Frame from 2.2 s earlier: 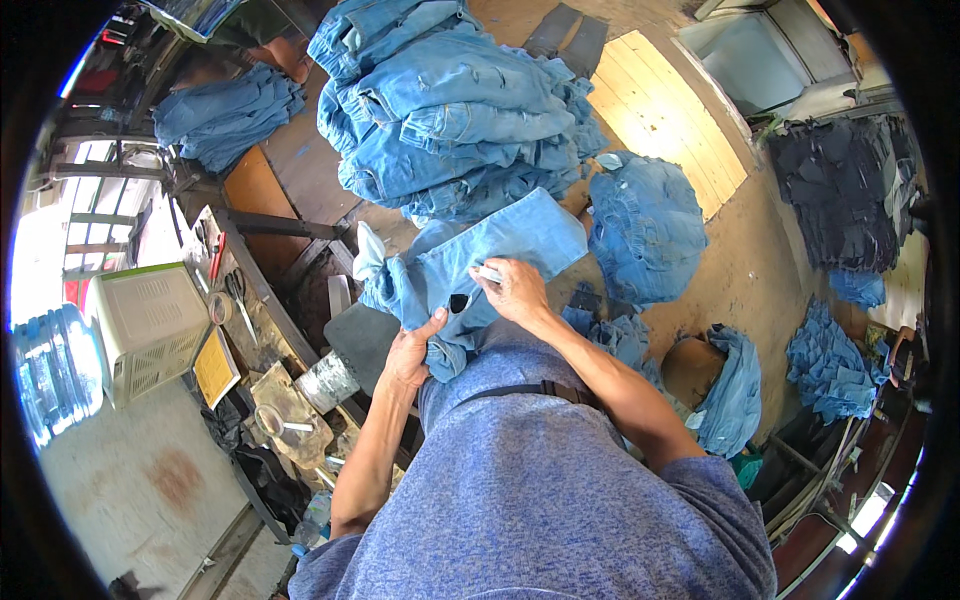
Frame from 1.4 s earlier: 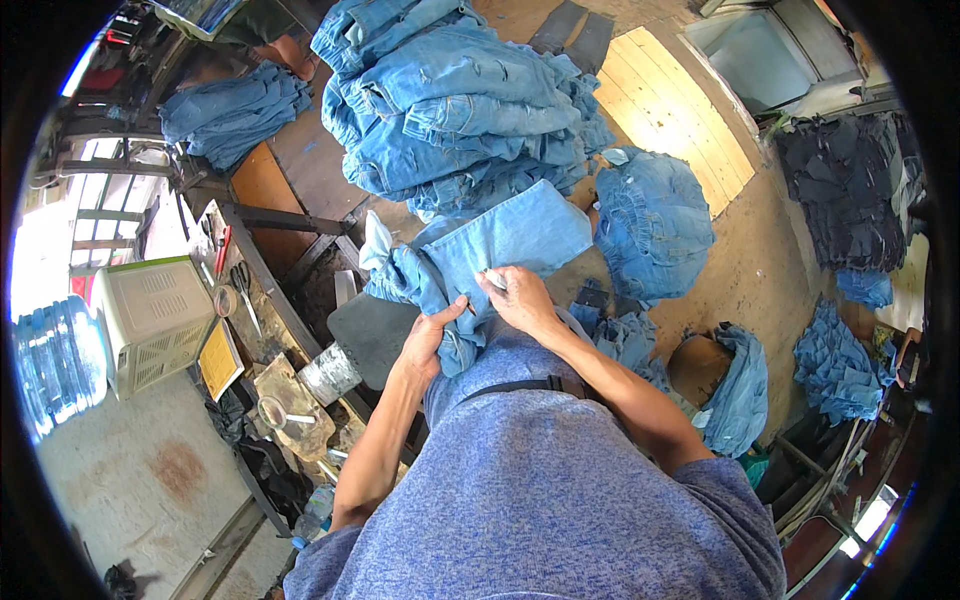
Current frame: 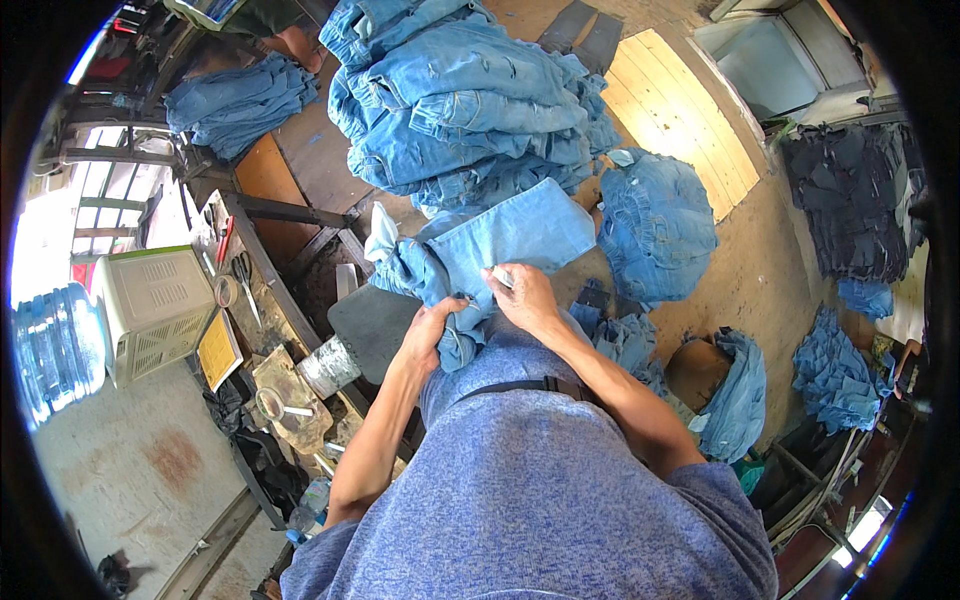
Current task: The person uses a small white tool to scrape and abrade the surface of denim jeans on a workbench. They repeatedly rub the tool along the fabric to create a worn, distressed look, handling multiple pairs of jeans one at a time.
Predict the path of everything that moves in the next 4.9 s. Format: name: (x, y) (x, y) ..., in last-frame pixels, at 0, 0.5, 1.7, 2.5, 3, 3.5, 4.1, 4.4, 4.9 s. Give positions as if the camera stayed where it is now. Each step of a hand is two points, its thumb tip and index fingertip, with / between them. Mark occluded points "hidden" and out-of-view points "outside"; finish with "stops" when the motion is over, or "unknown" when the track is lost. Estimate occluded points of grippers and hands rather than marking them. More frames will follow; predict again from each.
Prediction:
small white scraping tool: (502, 276) (506, 275) (489, 279) (484, 284) (488, 279) (491, 266) (537, 222) (564, 239) (537, 238)
light blue denim jeans: (478, 256) (478, 255) (470, 257) (469, 258) (471, 257) (471, 259) (479, 256) (499, 245) (499, 240)
left hand: (464, 302)/(469, 299) (468, 301)/(472, 296) (459, 303)/(458, 283) (459, 304)/(457, 285) (455, 304)/(457, 289) (452, 319)/(450, 294) (448, 302)/(451, 273) (497, 272)/(502, 270) (493, 275)/(487, 265)
right hand: (482, 275)/(496, 283) (484, 271)/(498, 285) (466, 283)/(471, 292) (461, 292)/(471, 300) (466, 290)/(472, 294) (485, 270)/(497, 269) (541, 226)/(546, 228) (537, 235)/(554, 263) (534, 239)/(541, 247)

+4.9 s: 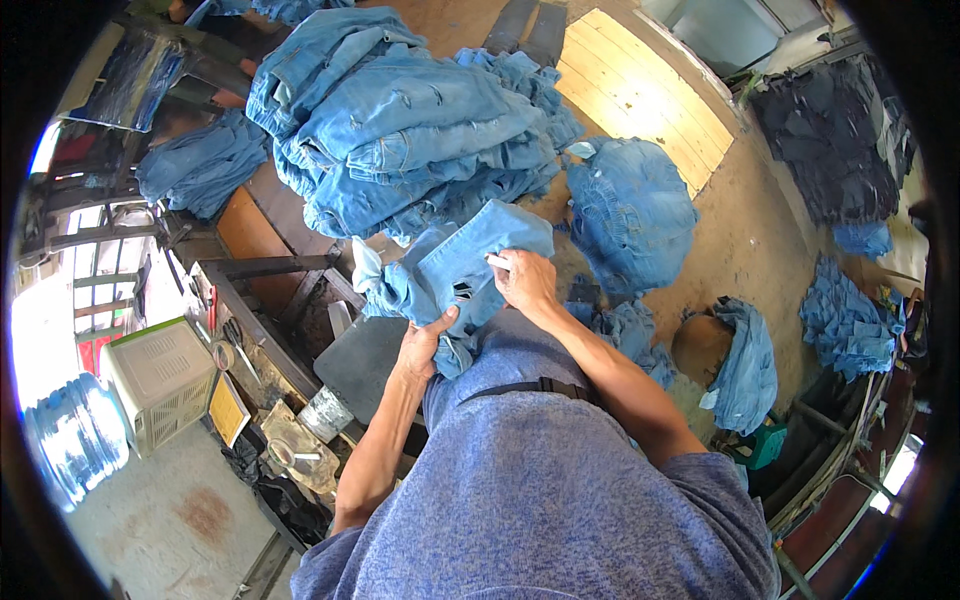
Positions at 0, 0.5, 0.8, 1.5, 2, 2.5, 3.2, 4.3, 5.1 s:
small white scraping tool: (497, 259) (494, 261) (500, 266) (479, 275) (485, 268) (481, 272) (482, 286) (529, 201) (801, 143)
light blue denim jeans: (458, 270) (458, 265) (459, 267) (459, 261) (457, 259) (457, 259) (463, 268) (467, 282) (651, 153)
left hand: (455, 308)/(451, 297) (453, 294)/(459, 288) (452, 298)/(459, 291) (458, 300)/(455, 285) (457, 299)/(454, 287) (457, 297)/(453, 286) (453, 319)/(458, 297) (436, 328)/(440, 312) (561, 110)/(570, 119)
right hand: (493, 262)/(503, 268) (489, 265)/(497, 270) (480, 274)/(492, 273) (461, 288)/(469, 291) (465, 285)/(469, 291) (463, 288)/(469, 291) (480, 292)/(494, 286) (526, 200)/(544, 212) (792, 114)/(784, 112)

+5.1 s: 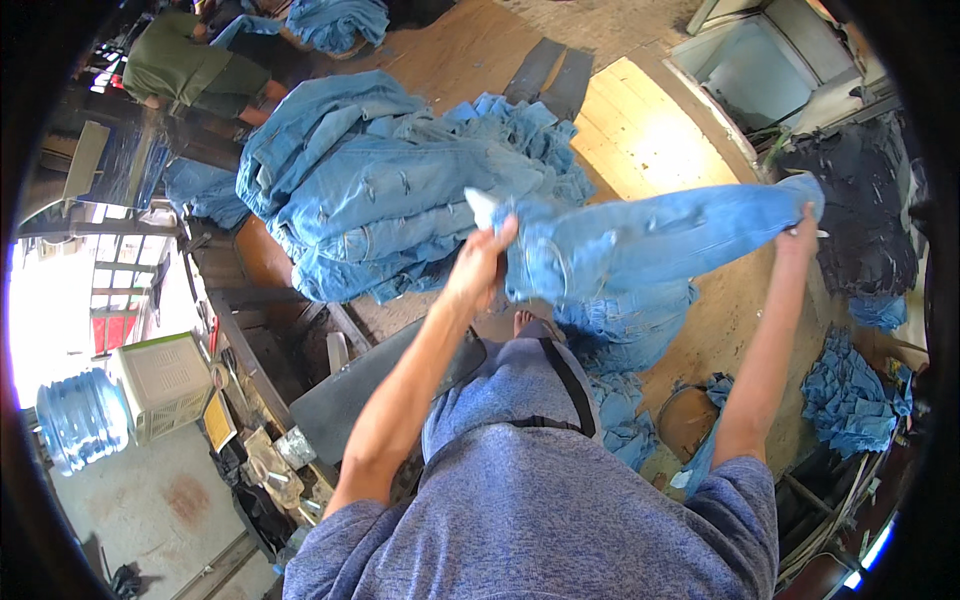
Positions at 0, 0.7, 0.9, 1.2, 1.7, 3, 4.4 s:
small white scraping tool: (810, 232) (640, 239) (594, 277) (608, 277) (602, 323) (562, 308) (358, 391)
light blue denim jeans: (638, 240) (328, 104) (330, 128) stops
light blue denim jeans: (633, 318) (633, 318) (633, 318) (621, 284) (619, 272) (426, 354) (450, 331)
left hand: (511, 218)/(527, 222) (300, 214)/(275, 186) (280, 238)/(262, 218) (287, 230)/(254, 224) (582, 249)/(602, 270) (288, 388)/(269, 386) (512, 374)/(505, 343)
right hand: (804, 199)/(796, 195) (614, 243)/(626, 247) (584, 294)/(603, 282) (603, 291)/(614, 283) (585, 328)/(606, 313) (548, 273)/(539, 277) (365, 394)/(362, 389)

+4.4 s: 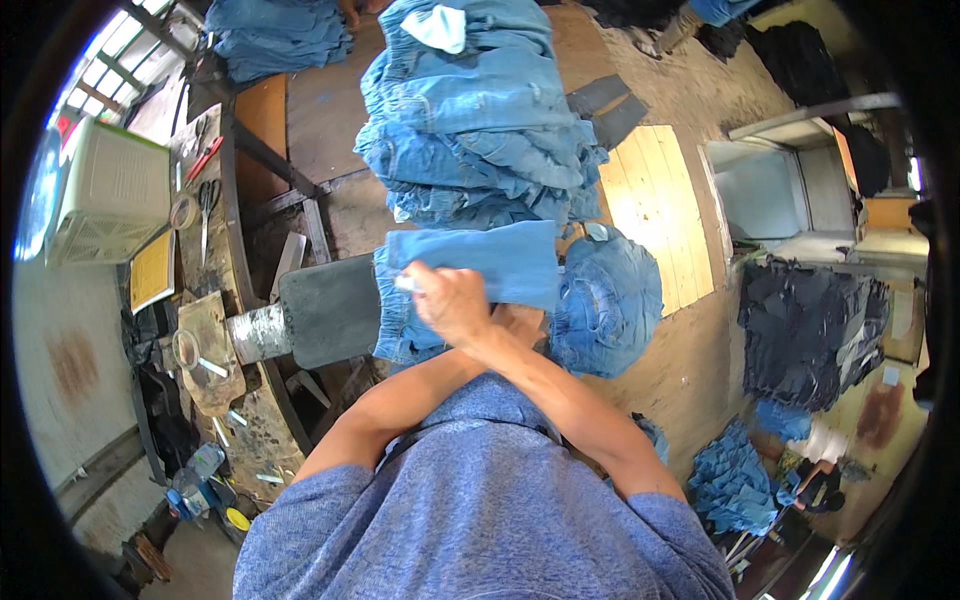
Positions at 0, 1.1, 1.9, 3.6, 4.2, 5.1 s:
small white scraping tool: (406, 283) (513, 285) (483, 302) (477, 282) (476, 275) (512, 274)
light blue denim jeans: (473, 270) (464, 278) (451, 273) (447, 269) (446, 264) (446, 273)
left hand: (535, 332)/(543, 299) (469, 257)/(451, 261) (473, 244)/(452, 249) (477, 243)/(451, 248) (477, 244)/(457, 249) (469, 244)/(449, 243)
right hand: (413, 289)/(414, 282) (505, 291)/(513, 272) (482, 310)/(482, 289) (479, 285)/(478, 275) (476, 273)/(474, 267) (509, 277)/(512, 275)

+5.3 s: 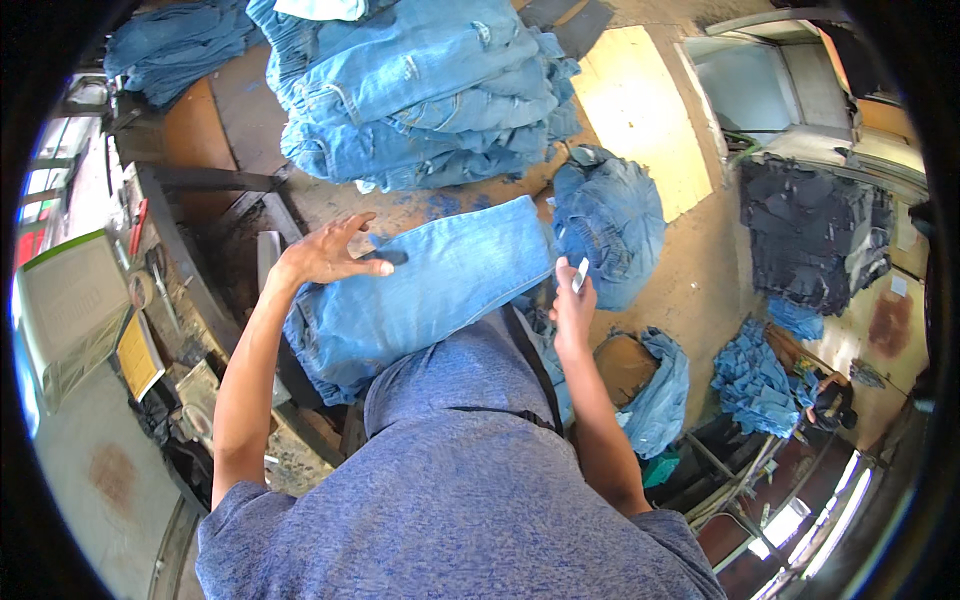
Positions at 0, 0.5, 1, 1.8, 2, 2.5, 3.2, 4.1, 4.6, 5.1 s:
small white scraping tool: (581, 274) (593, 257) (403, 268) (415, 220) (417, 213) (413, 257) (373, 281) (384, 317) (390, 319) (383, 311)
light blue denim jeans: (432, 285) (415, 288) (393, 285) (393, 297) (380, 300) (391, 299) (406, 275) stops
left hand: (390, 267)/(375, 217) (378, 255)/(366, 256) (319, 256)/(299, 255) (314, 341)/(345, 323) (282, 321)/(310, 301) (375, 276)/(365, 262) (372, 260)/(359, 259) (371, 258)/(365, 262) (373, 257)/(367, 260) (373, 256)/(373, 254)
right hand: (561, 257)/(560, 273) (581, 250)/(580, 257) (396, 268)/(404, 253) (406, 220)/(417, 207) (409, 216)/(419, 203) (401, 258)/(415, 239) (375, 294)/(373, 280) (385, 317)/(383, 304) (388, 310)/(384, 301) (380, 306)/(379, 296)

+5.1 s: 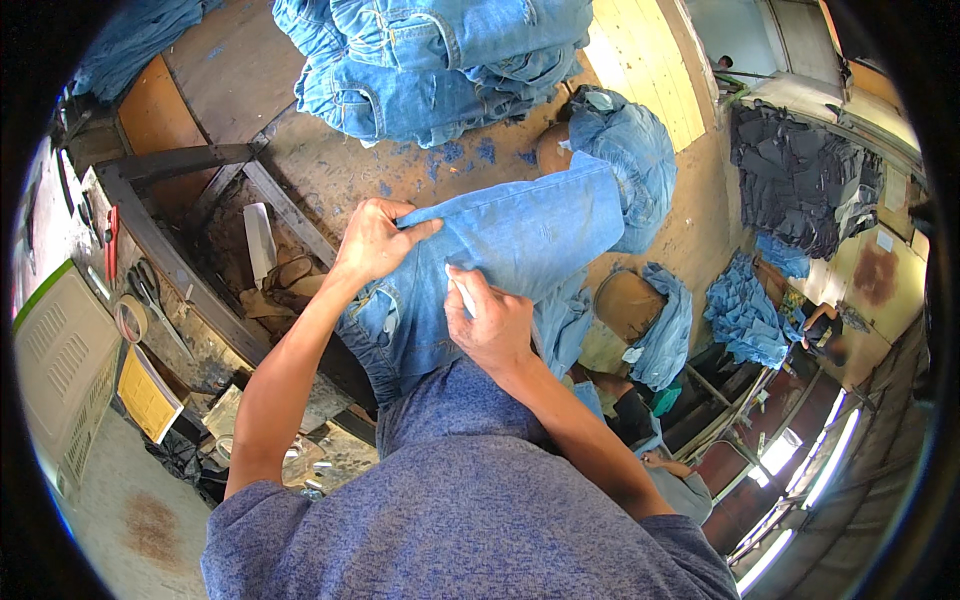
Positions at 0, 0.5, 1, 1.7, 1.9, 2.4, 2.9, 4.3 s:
small white scraping tool: (462, 291) (464, 292) (461, 292) (472, 293) (469, 291) (495, 254) (494, 251) (524, 282)
left hand: (434, 226)/(428, 222) (435, 227)/(430, 219) (432, 227)/(422, 222) (433, 227)/(429, 220) (433, 227)/(428, 220) (426, 273)/(424, 248) (438, 306)/(425, 280) (466, 327)/(448, 300)
right hand: (457, 286)/(456, 275) (458, 289)/(457, 278) (457, 288)/(454, 275) (460, 288)/(460, 277) (461, 285)/(463, 274) (481, 265)/(498, 244) (494, 252)/(508, 248) (489, 298)/(487, 299)

